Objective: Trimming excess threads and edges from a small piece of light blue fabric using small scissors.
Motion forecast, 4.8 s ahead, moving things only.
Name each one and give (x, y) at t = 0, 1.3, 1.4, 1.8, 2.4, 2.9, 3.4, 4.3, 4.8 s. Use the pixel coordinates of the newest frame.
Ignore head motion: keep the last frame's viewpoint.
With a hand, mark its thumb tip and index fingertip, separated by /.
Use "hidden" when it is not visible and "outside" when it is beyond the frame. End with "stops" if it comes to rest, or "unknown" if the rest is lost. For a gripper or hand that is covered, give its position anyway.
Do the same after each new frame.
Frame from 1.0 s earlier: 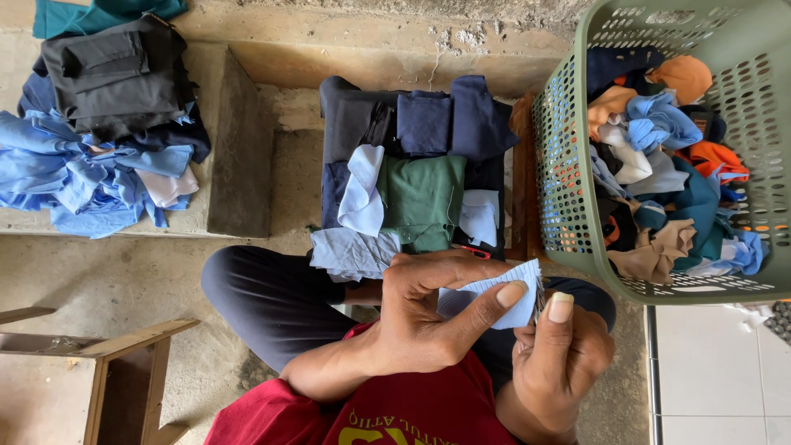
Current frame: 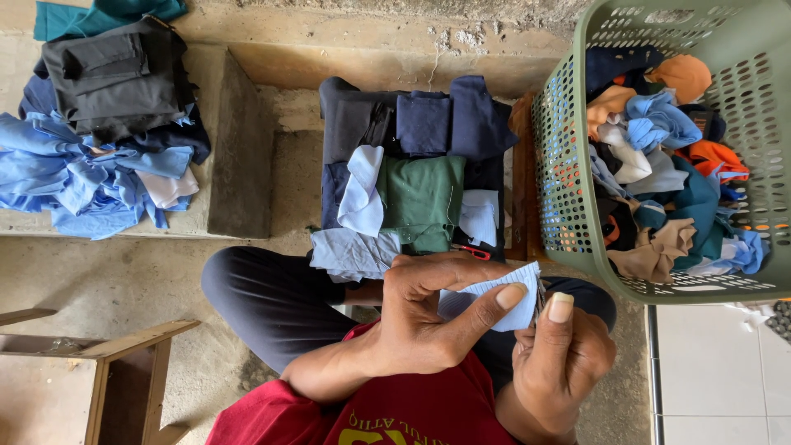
small light blue fabric piece: (497, 300) (482, 289) (479, 289) (484, 292) (486, 293) (486, 295) (483, 295) (485, 297) (434, 256)
small metal scissors: (540, 300) (530, 295) (528, 298) (533, 300) (535, 299) (535, 298) (534, 299) (533, 298) (550, 219)
left hand: (517, 290)/(523, 280) (505, 281)/(504, 268) (504, 280)/(503, 267) (512, 280)/(508, 268) (514, 283)/(511, 271) (513, 283)/(511, 274) (510, 282)/(508, 272) (514, 284)/(511, 274) (462, 232)/(460, 223)
right hand: (564, 300)/(526, 345) (540, 291)/(545, 308) (550, 294)/(520, 328) (559, 295)/(525, 334) (560, 294)/(524, 333) (559, 293)/(522, 334) (558, 295)/(528, 330) (556, 292)/(520, 338) (578, 212)/(511, 228)

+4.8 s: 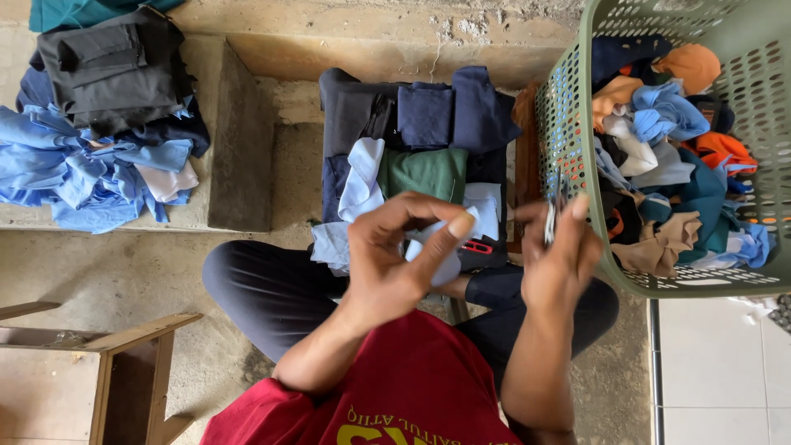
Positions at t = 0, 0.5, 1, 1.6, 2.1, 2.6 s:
small light blue fabric piece: (435, 251) (358, 216) (365, 267) (365, 245) (414, 221) (403, 220)
small metal scissors: (554, 213) (480, 212) (406, 228) (542, 205) (541, 225) (483, 220)
left hand: (464, 226)/(461, 217) (367, 197)/(367, 192) (374, 280)/(373, 272) (374, 235)/(374, 230) (427, 199)/(427, 192) (414, 199)/(414, 193)
right hand: (582, 206)/(513, 221) (460, 200)/(467, 221) (379, 252)/(376, 230) (509, 202)/(510, 206) (532, 220)/(535, 220) (469, 225)/(469, 224)

